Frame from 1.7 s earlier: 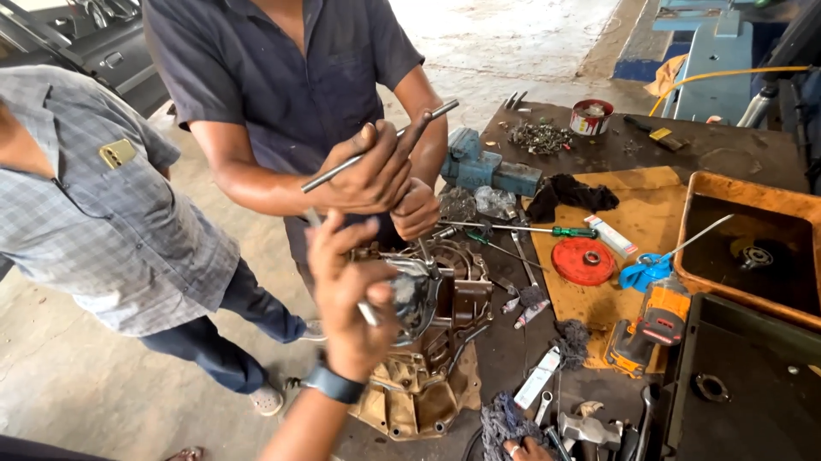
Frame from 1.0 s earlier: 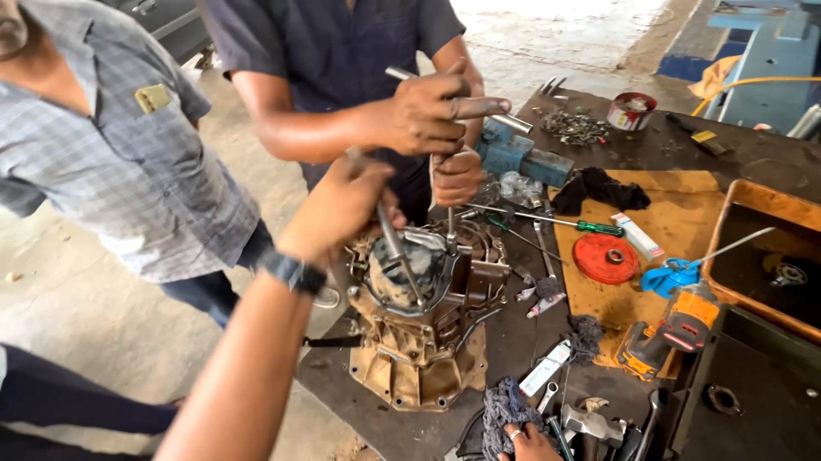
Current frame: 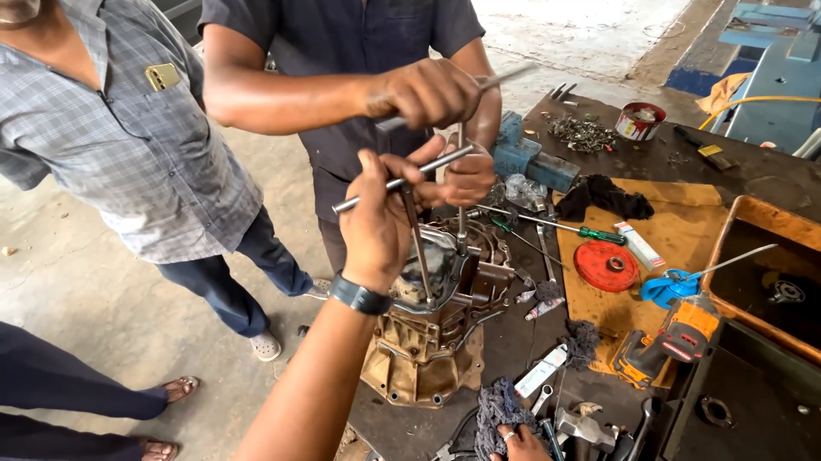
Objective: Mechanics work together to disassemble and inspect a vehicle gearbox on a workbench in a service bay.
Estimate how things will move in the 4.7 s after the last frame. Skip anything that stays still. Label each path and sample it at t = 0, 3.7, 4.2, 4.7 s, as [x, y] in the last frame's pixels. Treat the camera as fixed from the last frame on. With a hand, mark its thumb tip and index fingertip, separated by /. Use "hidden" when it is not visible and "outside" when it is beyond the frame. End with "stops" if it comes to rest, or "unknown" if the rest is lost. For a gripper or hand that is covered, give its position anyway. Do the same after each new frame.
steel T-handle socket wrench: [407, 192] [449, 210] [460, 192] [399, 156]
left hand: [361, 156]/[409, 180] [441, 182]/[427, 170] [462, 161]/[444, 149] [385, 113]/[381, 104]

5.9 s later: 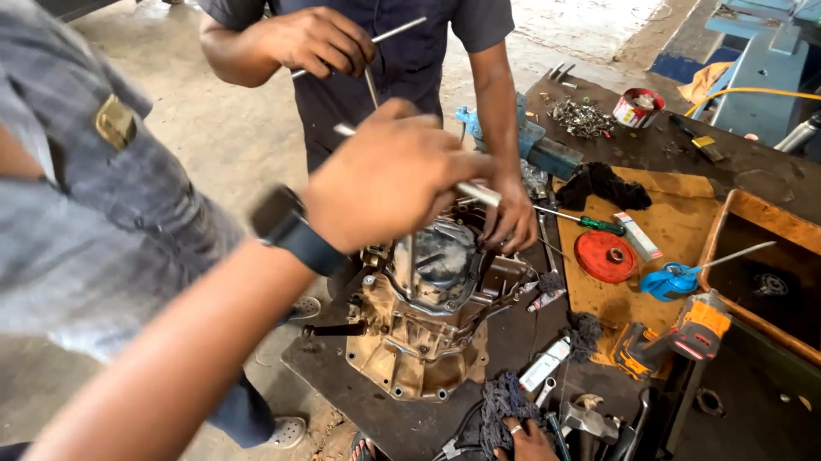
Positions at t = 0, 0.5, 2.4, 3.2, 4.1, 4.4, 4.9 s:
steel T-handle socket wrench: [413, 186] [430, 184] [410, 205] [400, 222] [385, 233] [400, 212] [376, 209]
left hand: [452, 203]/[475, 186] [406, 128]/[434, 129] [472, 209]/[459, 185] [406, 136]/[425, 143] [463, 247]/[428, 235] [343, 170]/[380, 175] [422, 197]/[405, 201]
right hand: [498, 449]/[507, 419] [503, 449]/[512, 420] [527, 443]/[519, 425] [503, 458]/[515, 432] [516, 443]/[513, 427] [506, 449]/[513, 428] [515, 446]/[509, 428]

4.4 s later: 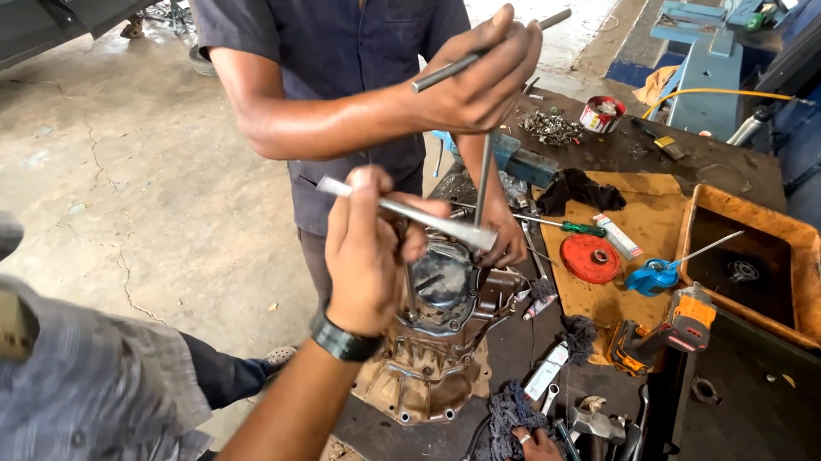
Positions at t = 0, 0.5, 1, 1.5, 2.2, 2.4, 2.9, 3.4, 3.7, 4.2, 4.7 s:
steel T-handle socket wrench: [405, 220] [378, 220] [401, 224] [381, 249] [388, 236] [381, 257] [376, 229] [344, 229] [356, 252] [375, 273] [348, 272]
left hand: [349, 184]/[383, 187] [422, 205]/[405, 211] [341, 218]/[389, 214] [368, 205]/[395, 187] [437, 216]/[421, 209] [448, 248]/[406, 247] [383, 159]/[394, 156] [377, 223]/[381, 204] [440, 271]/[394, 272] [276, 247]/[354, 268] [371, 177]/[384, 212]

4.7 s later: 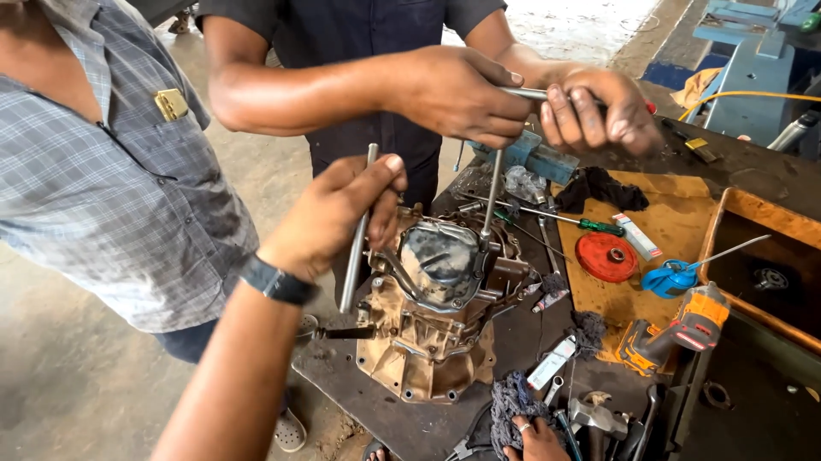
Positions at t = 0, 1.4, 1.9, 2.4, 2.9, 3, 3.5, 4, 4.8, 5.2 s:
steel T-handle socket wrench: [362, 233] [352, 177] [424, 226] [361, 185] [380, 193] [363, 188] [337, 226] [373, 250] [341, 224] [344, 200]
left hand: [386, 148]/[397, 182] [373, 172]/[368, 163] [367, 201]/[416, 198] [383, 182]/[373, 179] [364, 172]/[395, 177] [313, 174]/[350, 170] [321, 191]/[365, 210] [396, 255]/[348, 198] [319, 178]/[342, 204] [368, 204]/[349, 199]

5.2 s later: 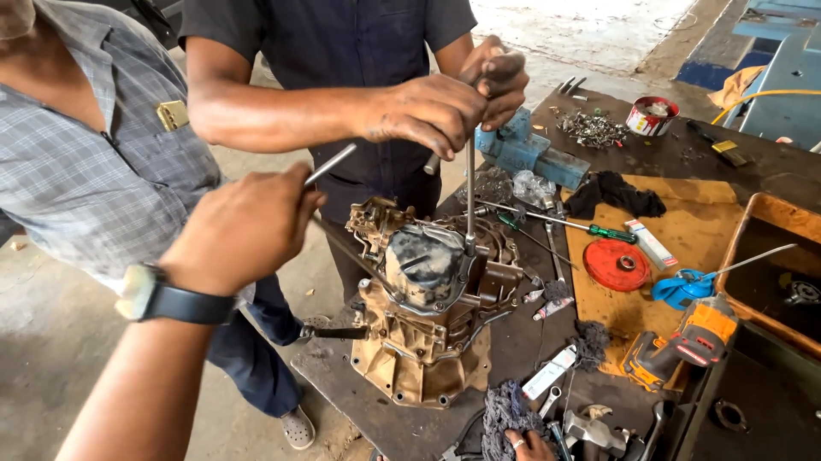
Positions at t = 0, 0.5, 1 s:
steel T-handle socket wrench: [295, 199] [364, 217] [324, 224]
left hand: [316, 202]/[303, 198] [409, 225]/[390, 200] [272, 218]/[334, 237]
right hand: [519, 446]/[507, 429] [501, 457]/[505, 425] [509, 449]/[506, 429]

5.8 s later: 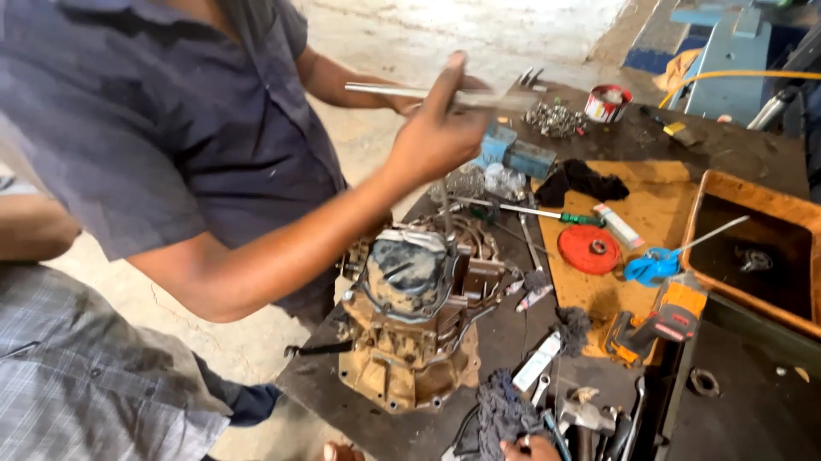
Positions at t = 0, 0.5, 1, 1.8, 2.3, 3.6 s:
left hand: [450, 94]/[440, 91] [475, 138]/[504, 113] [474, 96]/[439, 87] [319, 324]/[348, 318] [382, 321]/[400, 320] [317, 227]/[369, 228]
right hand: [504, 443]/[514, 457] [508, 447]/outside [513, 451]/outside [511, 433]/[531, 454] stops

